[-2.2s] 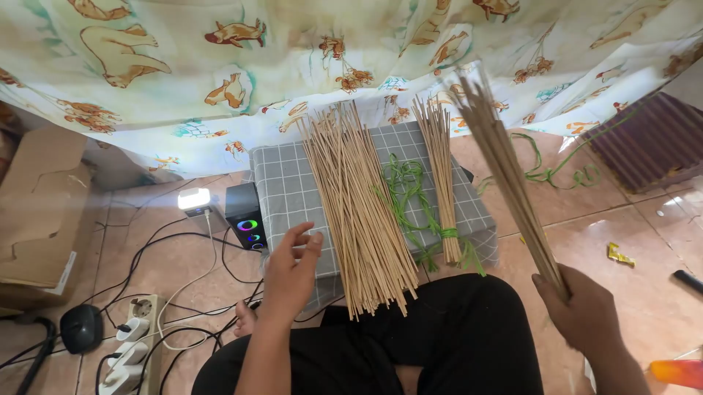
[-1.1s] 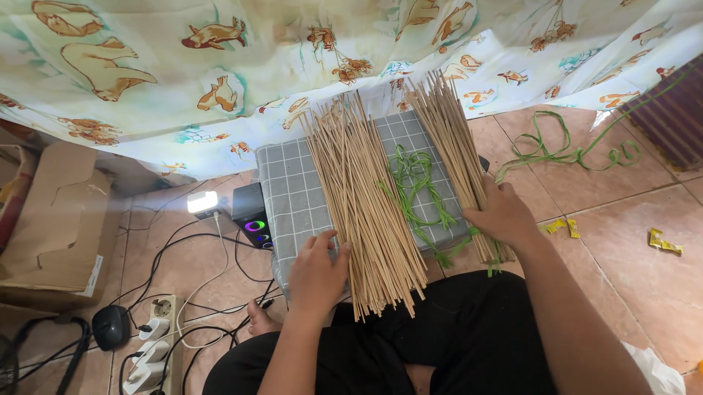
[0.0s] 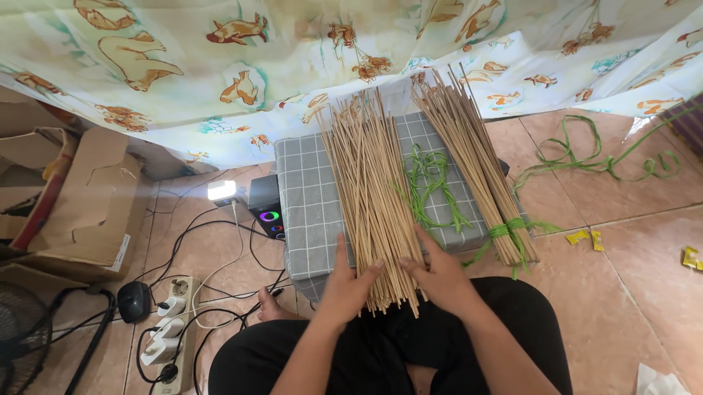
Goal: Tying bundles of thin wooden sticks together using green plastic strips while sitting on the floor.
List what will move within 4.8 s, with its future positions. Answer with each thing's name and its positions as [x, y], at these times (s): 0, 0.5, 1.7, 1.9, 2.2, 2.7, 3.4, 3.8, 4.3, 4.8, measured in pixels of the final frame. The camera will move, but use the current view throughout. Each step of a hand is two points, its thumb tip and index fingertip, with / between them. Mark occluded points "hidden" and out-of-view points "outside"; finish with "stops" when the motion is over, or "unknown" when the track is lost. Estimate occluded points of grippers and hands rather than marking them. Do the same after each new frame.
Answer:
bundle of thin wooden sticks: [360, 206] [361, 208] [360, 206] [353, 209] [361, 209] [351, 218] [391, 152] [438, 122] [400, 115] [348, 114]
left hand: [377, 267]/[339, 236] [377, 271]/[349, 241] [389, 260]/[356, 241] [377, 266]/[352, 247] [386, 261]/[356, 245] [371, 264]/[371, 260] [391, 287]/[372, 252] [395, 242]/[375, 226] [378, 212]/[367, 209] [362, 200]/[369, 191]
right hand: [405, 264]/[418, 226] [396, 271]/[401, 228] [392, 259]/[404, 230] [393, 258]/[405, 229] [391, 258]/[403, 228] [400, 258]/[410, 225] [395, 278]/[418, 204] [354, 217]/[355, 199] [341, 197]/[349, 183] [420, 168]/[433, 162]

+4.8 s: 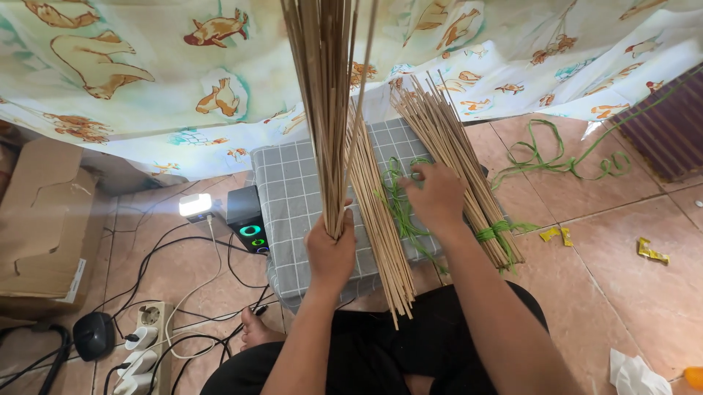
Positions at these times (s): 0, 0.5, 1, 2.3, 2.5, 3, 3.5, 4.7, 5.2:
bundle of thin wooden sticks: [330, 126] [340, 133] [270, 125] [280, 122] [330, 121] [294, 131] [268, 145] [261, 159] [238, 230]
green plastic strip: [400, 203] [389, 200] [375, 210] [436, 254] [437, 301] [404, 226] [388, 216] [579, 333] [406, 248]
left hand: [347, 214]/[353, 204] [376, 212]/[372, 209] [330, 205]/[330, 202] [328, 218]/[329, 211] [349, 228]/[349, 220] [344, 215]/[341, 201] [355, 215]/[370, 248] [377, 248]/[359, 236] [373, 288]/[368, 278]
right hand: [401, 178]/[413, 172] [394, 178]/[392, 173] [414, 201]/[397, 195] [667, 368]/[649, 357] [561, 310]/[560, 281] [423, 229]/[409, 220] [371, 270]/[372, 247] [372, 287]/[366, 276] [407, 304]/[410, 293]

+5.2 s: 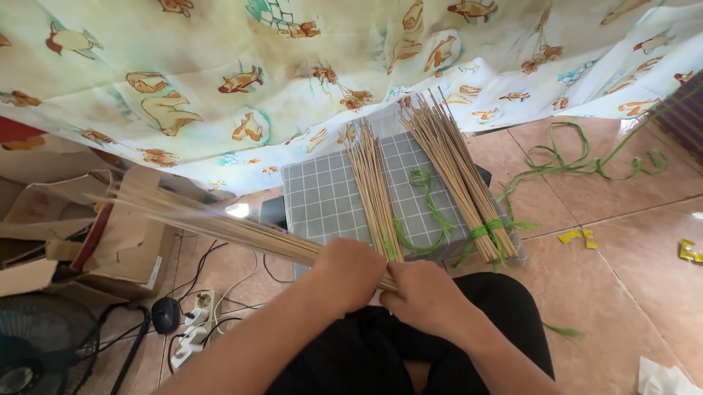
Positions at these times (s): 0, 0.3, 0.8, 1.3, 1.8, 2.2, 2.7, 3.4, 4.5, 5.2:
bundle of thin wooden sticks: [253, 234] [246, 261] [241, 319] [306, 337] [223, 289] [227, 322] [234, 329] [228, 322] [220, 338] [222, 329]
green plastic strip: [393, 250] [558, 331] [412, 219] [379, 231] [402, 264] [400, 250] [419, 287] [386, 259] [372, 300] [386, 320]
left hand: [363, 284]/[359, 276] [367, 298]/[364, 280] [368, 305]/[359, 297] [390, 301]/[385, 306] [361, 273]/[356, 276] [359, 281]/[366, 266] [376, 295]/[371, 288] [350, 274]/[343, 280] [344, 298]/[340, 304] [355, 315]/[345, 319]
right hand: [391, 298]/[396, 290] [392, 306]/[400, 295] [446, 240]/[434, 205] [393, 292]/[387, 272] [421, 298]/[413, 288] [395, 306]/[384, 306] [399, 302]/[385, 291] [405, 357]/[408, 354] [400, 377]/[404, 371] [415, 330]/[411, 324]

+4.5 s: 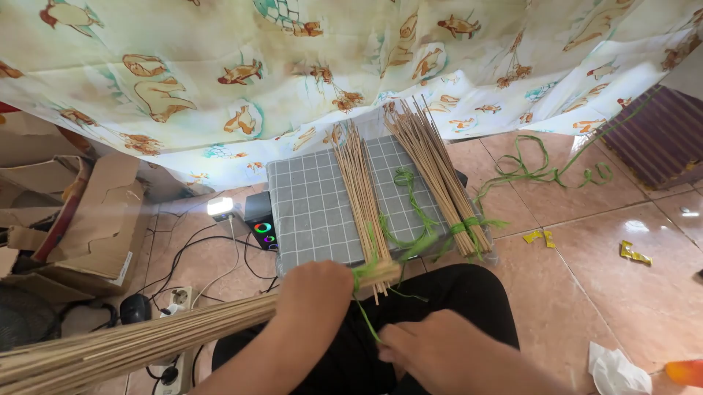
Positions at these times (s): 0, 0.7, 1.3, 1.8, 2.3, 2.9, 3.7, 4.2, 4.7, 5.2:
bundle of thin wooden sticks: [209, 324] [210, 316] [329, 338] [347, 323] [353, 308] [348, 308] [343, 304] [348, 314] stops
green plastic strip: [361, 285] [374, 305] [360, 273] [364, 269] [359, 251] [357, 248] [355, 241] [365, 253] stops
left hand: [334, 285]/[329, 292] [343, 303]/[333, 306] [359, 255]/[369, 279] [362, 229]/[381, 252] [338, 233]/[357, 245] [328, 230]/[345, 255] [334, 233]/[352, 219] [351, 238]/[360, 248] [358, 263]/[366, 248] [368, 262]/[369, 252]
right hand: [390, 354]/[392, 350] [404, 310]/[400, 306] [385, 289]/[379, 296] [379, 278]/[377, 280] [367, 259]/[371, 261] [410, 222]/[366, 241] [360, 245]/[347, 244] [357, 256]/[353, 253] [362, 260]/[357, 260] [368, 260]/[368, 264]

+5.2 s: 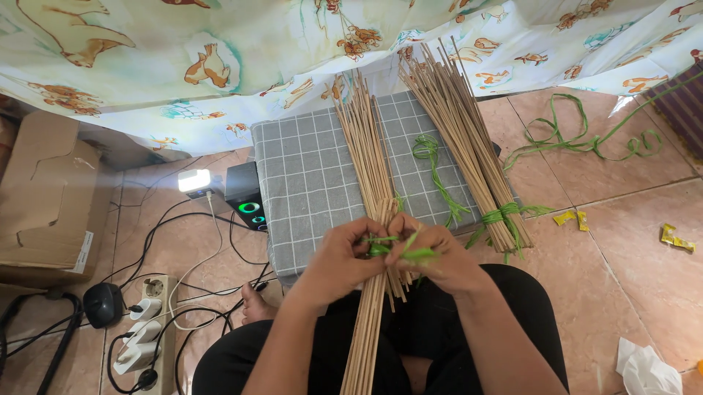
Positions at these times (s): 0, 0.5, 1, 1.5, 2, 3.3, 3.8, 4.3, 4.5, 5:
bundle of thin wooden sticks: [365, 335] [366, 334] [369, 333] [364, 334] [364, 331] [539, 172] [468, 148] stops
green plastic strip: [381, 247] [389, 228] [391, 231] [382, 231] [380, 240] [588, 314] [493, 236] [514, 246] stops
left hand: [389, 261]/[389, 246] [384, 232]/[388, 226] [376, 241]/[388, 248] [374, 231]/[382, 238] [352, 225]/[358, 215] [365, 262]/[371, 255] unknown
right hand: [390, 261]/[391, 267] [396, 212]/[393, 224] [399, 236]/[421, 182] [387, 238]/[377, 227] [408, 235]/[414, 258] [558, 252]/[579, 220] [476, 183]/[487, 160] [404, 225]/[428, 191] [376, 255]/[412, 201] [374, 263]/[393, 212]

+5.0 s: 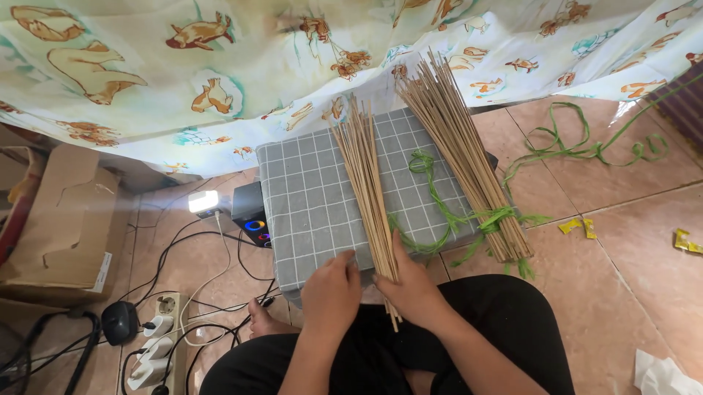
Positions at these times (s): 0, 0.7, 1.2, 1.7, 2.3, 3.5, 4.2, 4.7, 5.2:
bundle of thin wooden sticks: [371, 206] [343, 226] [340, 227] [376, 188] [391, 124] [368, 133] [278, 135] [261, 136] [297, 136]
green plastic strip: [440, 204] [440, 204] [429, 206] [424, 172] [424, 172] [389, 228] [355, 252] [355, 235] [426, 272]
left hand: [352, 268]/[351, 254] [365, 252]/[370, 252] [366, 250]/[363, 247] [394, 283]/[394, 272] [388, 217]/[381, 234] [387, 232]/[384, 228] [326, 227]/[326, 220] [300, 227]/[301, 220] [320, 226]/[320, 217]
right hand: [380, 281]/[398, 229] [364, 308]/[379, 247] [407, 246]/[410, 240] [400, 242]/[421, 185] [333, 206]/[344, 189] [402, 225]/[394, 222] unknown

